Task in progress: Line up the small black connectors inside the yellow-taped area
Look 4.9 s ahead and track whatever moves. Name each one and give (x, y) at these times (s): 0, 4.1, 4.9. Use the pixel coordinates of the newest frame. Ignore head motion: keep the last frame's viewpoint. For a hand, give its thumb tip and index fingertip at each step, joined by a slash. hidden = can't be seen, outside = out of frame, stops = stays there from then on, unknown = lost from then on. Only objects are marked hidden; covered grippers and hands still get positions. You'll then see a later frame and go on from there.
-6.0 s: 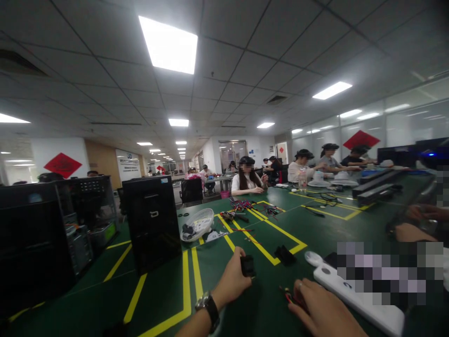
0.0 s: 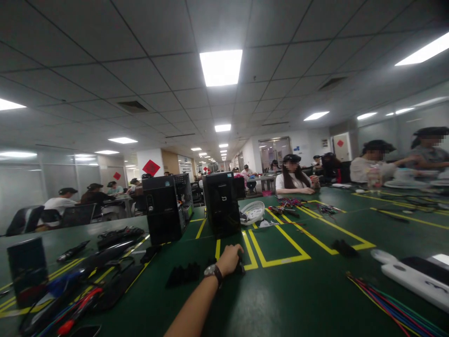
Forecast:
small black connector: (239, 263) (219, 262) (219, 262)
small black connector: (344, 248) (243, 298) hidden
left hand: (238, 256)/(244, 253) (258, 309)/(256, 273) unknown

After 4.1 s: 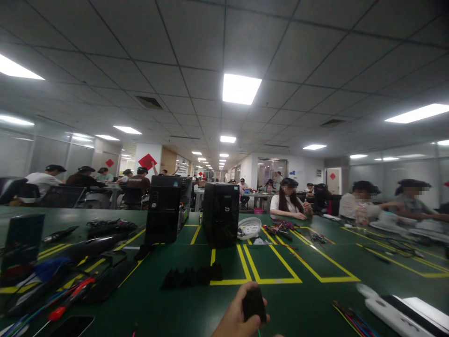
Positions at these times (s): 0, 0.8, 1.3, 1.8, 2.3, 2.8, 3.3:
small black connector: (254, 305) hidden hidden (257, 289) (256, 283) (255, 269) (257, 274)
thin green wire: hidden hidden hidden (258, 319) (261, 300) (260, 284) (261, 290)

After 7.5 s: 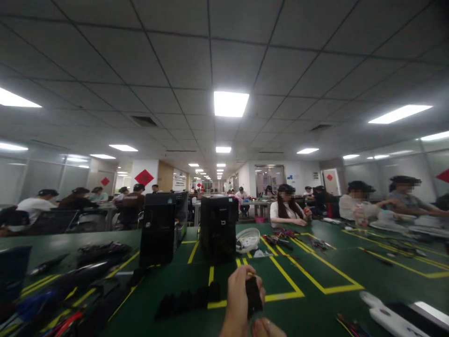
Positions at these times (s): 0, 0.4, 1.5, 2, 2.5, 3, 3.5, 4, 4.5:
small black connector: (253, 295) (250, 285) (250, 291) (243, 242) (204, 276) (212, 296) (213, 288) (209, 287) (218, 287)
row of black connectors: (182, 302) (182, 302) (182, 302) (182, 302) (182, 302) (182, 302) (186, 277) (193, 274) (206, 272)
thin green wire: hidden (253, 306) hidden hidden hidden outside hidden hidden hidden
left hand: (245, 263)/(250, 273) (245, 259)/(249, 266) (245, 262)/(253, 274) (233, 224)/(241, 228) (201, 251)/(206, 267) (209, 267)/(214, 280) (206, 274)/(207, 270) (197, 300)/(199, 284) (206, 294)/(210, 283)

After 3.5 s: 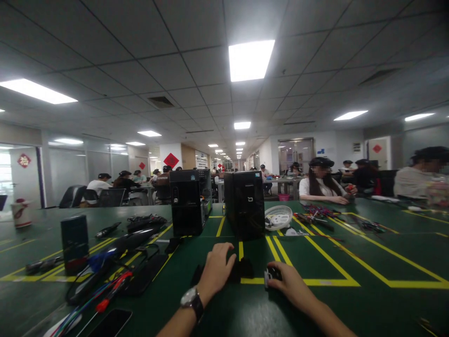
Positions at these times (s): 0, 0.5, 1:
row of black connectors: (216, 273) (224, 260) (239, 259)
left hand: (236, 254)/(237, 250) (228, 277)/(229, 261) (238, 272)/(240, 260)
right hand: (271, 280)/(268, 265) (251, 275)/(244, 257) (258, 280)/(249, 260)

